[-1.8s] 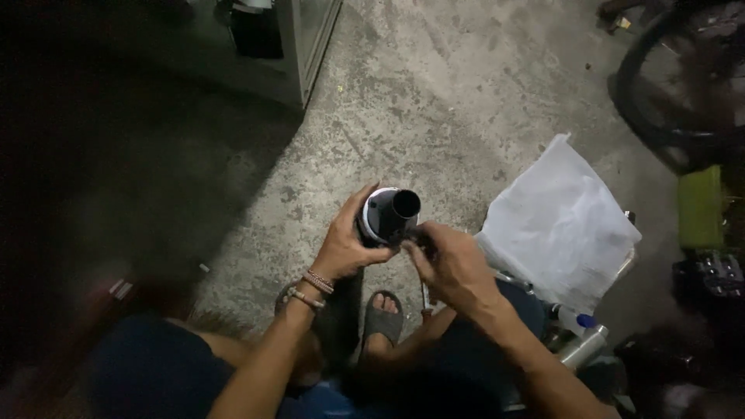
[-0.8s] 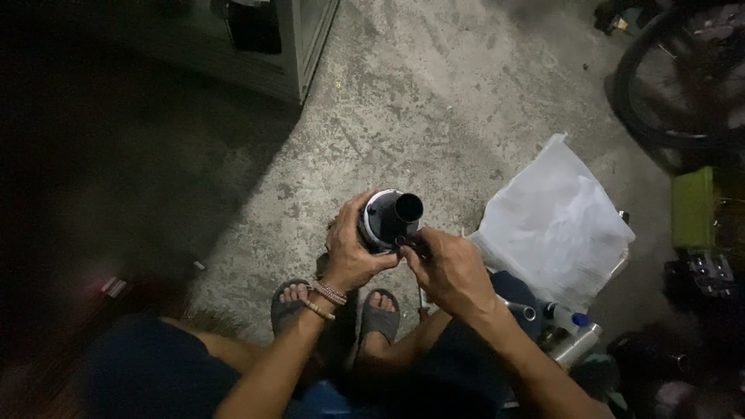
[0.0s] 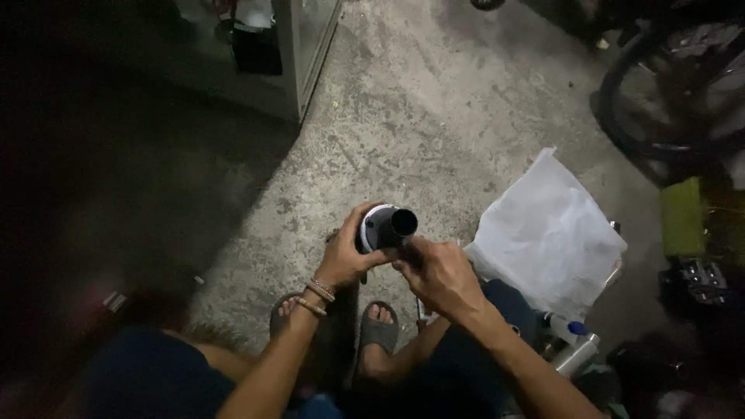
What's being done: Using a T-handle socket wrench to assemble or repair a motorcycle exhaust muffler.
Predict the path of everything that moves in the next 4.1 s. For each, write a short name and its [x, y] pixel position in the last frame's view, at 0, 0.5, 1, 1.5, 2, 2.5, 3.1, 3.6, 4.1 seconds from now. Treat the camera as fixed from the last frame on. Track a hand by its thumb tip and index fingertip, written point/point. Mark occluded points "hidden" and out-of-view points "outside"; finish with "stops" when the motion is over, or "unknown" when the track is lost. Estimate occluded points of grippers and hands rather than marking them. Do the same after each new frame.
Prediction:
black cylindrical exhaust muffler: [384, 230] [379, 227] [378, 225] [381, 237] [375, 231] [364, 230] [336, 209] [336, 202] [360, 205]
long silver offset ring wrench: [452, 286] [441, 274] [450, 276] [459, 279] [447, 261] [444, 252] [414, 208] [411, 193] [357, 139]
left hand: [399, 262]/[381, 205] [387, 259]/[376, 201] [395, 257]/[377, 195] [396, 263]/[393, 201] [387, 268]/[386, 204] [386, 265]/[374, 205] [355, 234]/[340, 184] [358, 224]/[339, 178] [381, 235]/[362, 191]
right hand: [400, 266]/[409, 264] [400, 261]/[401, 252] [411, 275]/[398, 251] [431, 281]/[412, 250] [402, 261]/[390, 249] [398, 247]/[395, 242] [567, 255]/[580, 238] [516, 189]/[519, 169] [427, 165]/[421, 161]

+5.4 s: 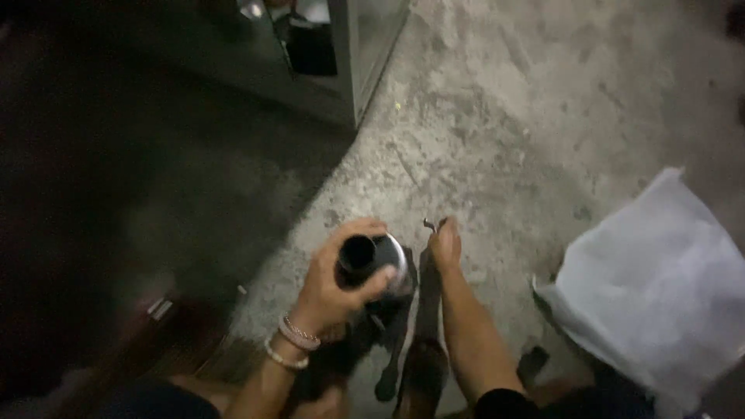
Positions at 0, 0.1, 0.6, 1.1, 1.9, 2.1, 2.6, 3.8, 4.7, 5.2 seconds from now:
black cylindrical exhaust muffler: [375, 265] [375, 265] [385, 279] [397, 292] [407, 276] [409, 268] [418, 262] [434, 278] [455, 276] [454, 263]
long silver offset ring wrench: [438, 226] [465, 232] outside stops
left hand: [397, 277]/[384, 231] [390, 279]/[375, 219] [418, 322]/[361, 219] [443, 336]/[394, 219] [441, 319]/[402, 227] [440, 324]/[398, 228] [432, 334]/[405, 233] [423, 316]/[403, 236] [420, 310]/[425, 227] [424, 285]/[428, 220]
right hand: [438, 229]/[442, 224] [457, 238]/[464, 228] [444, 221]/[439, 208] [387, 289]/[378, 266] [408, 242]/[408, 222] [502, 241]/[506, 214] [400, 320]/[425, 258] [409, 337]/[448, 237] [409, 307]/[481, 244] [407, 285]/[476, 234]

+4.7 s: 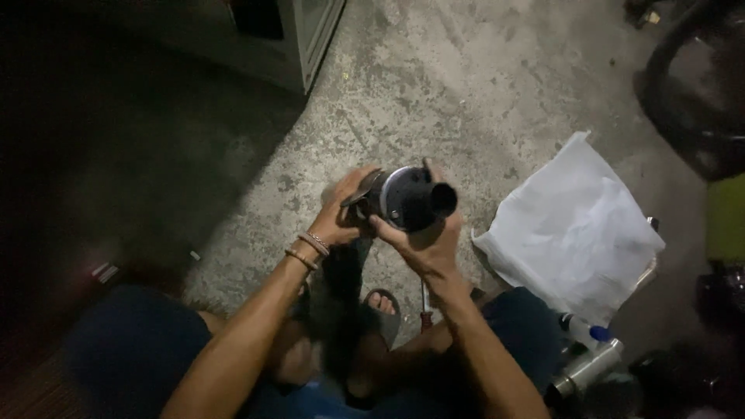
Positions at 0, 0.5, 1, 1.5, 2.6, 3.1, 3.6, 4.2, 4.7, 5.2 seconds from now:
black cylindrical exhaust muffler: [405, 199] [404, 189] [404, 195] [397, 199] [372, 188] [382, 198] [391, 203] [385, 204] [374, 203] [370, 197]
left hand: [377, 232]/[381, 165] [381, 216]/[383, 161] [384, 227]/[380, 175] [389, 234]/[377, 171] [374, 238]/[370, 183] [380, 241]/[380, 192] [370, 244]/[367, 228] [405, 226]/[377, 136] [395, 214]/[384, 168] [392, 201]/[384, 166]
right hand: [367, 222]/[424, 165] [365, 203]/[419, 155] [366, 213]/[418, 167] [381, 238]/[423, 159] [400, 212]/[417, 181] [376, 235]/[413, 176] [372, 236]/[414, 176] [370, 244]/[401, 183] [360, 252]/[389, 182] [424, 222]/[435, 230]

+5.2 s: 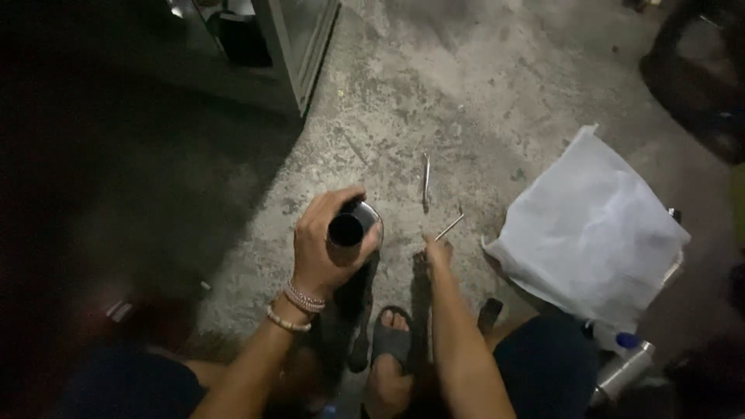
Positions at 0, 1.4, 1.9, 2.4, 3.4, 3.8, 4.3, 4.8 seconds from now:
black cylindrical exhaust muffler: [354, 226] [349, 213] [345, 214] [363, 229] [353, 254] [351, 257] [370, 244] [408, 266]
silver offset ring wrench: [426, 183] [426, 270] [395, 276] [391, 287] [395, 301] [397, 304] [418, 304] [514, 269]
left hand: [378, 228]/[366, 192] [343, 186]/[355, 174] [336, 192]/[348, 176] [366, 214]/[371, 191] [370, 252]/[360, 239] [369, 266]/[361, 248] [413, 248]/[383, 236] [418, 305]/[435, 267]
right hand: [425, 233]/[439, 240] [444, 277]/[426, 285] [421, 289]/[410, 279] [425, 300]/[411, 268] [428, 337]/[409, 292] [439, 348]/[409, 301] [430, 318]/[416, 284] [515, 300]/[513, 261]

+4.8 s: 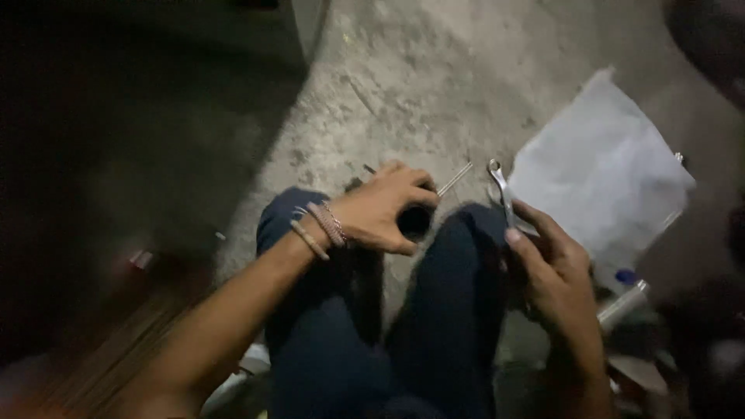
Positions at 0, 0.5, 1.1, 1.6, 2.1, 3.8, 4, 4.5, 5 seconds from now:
black cylindrical exhaust muffler: [407, 219] [394, 232] [394, 232] [391, 224] [389, 239] [369, 234] [378, 234] [382, 188] [384, 196]
silver offset ring wrench: [509, 215] [447, 302] [395, 306] [389, 296] [383, 312] [410, 334] [429, 330] [409, 289] [383, 265]
left hand: [416, 254]/[434, 219] [376, 249]/[378, 166] [379, 273]/[378, 261] [376, 254]/[357, 182] [366, 262]/[410, 219] [399, 255]/[395, 217] [379, 299]/[413, 250] [423, 200]/[367, 178] [396, 183]/[405, 181]
right hand: [509, 250]/[510, 214] [453, 312]/[442, 301] [394, 307]/[387, 295] [394, 303]/[385, 311] [389, 335]/[382, 314] [424, 341]/[409, 343] [443, 339]/[424, 343] [417, 292]/[405, 291] [390, 275]/[379, 275]

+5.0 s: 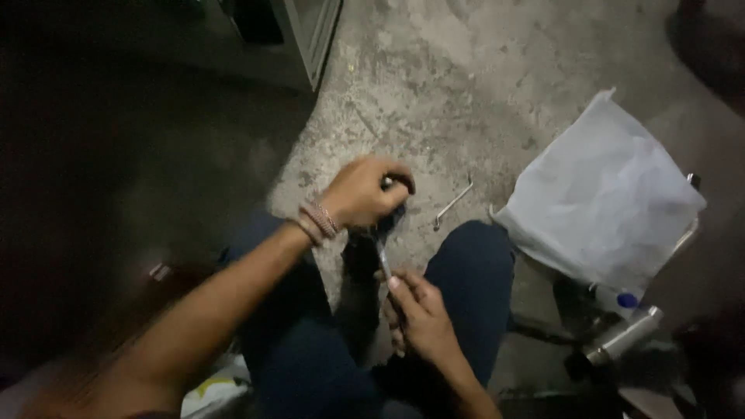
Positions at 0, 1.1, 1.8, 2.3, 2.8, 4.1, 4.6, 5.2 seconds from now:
black cylindrical exhaust muffler: [388, 204] [391, 212] [379, 231] [377, 237] [371, 227] [383, 232] stops
silver offset ring wrench: [388, 274] [387, 299] [405, 320] [407, 329] [411, 347] [481, 281] [452, 296] [429, 304]
left hand: [399, 191]/[409, 189] [403, 201]/[411, 201] [407, 242]/[392, 197] [393, 231]/[390, 223] [392, 230]/[388, 227] [375, 269]/[332, 194] [392, 300]/[392, 279] [373, 288]/[373, 262]
right hand: [395, 283]/[384, 284] [389, 310]/[382, 300] [410, 331]/[398, 327] [413, 338]/[403, 330] [418, 347]/[416, 339] [492, 284]/[485, 284] [497, 293]/[482, 300] [461, 328]/[449, 325]

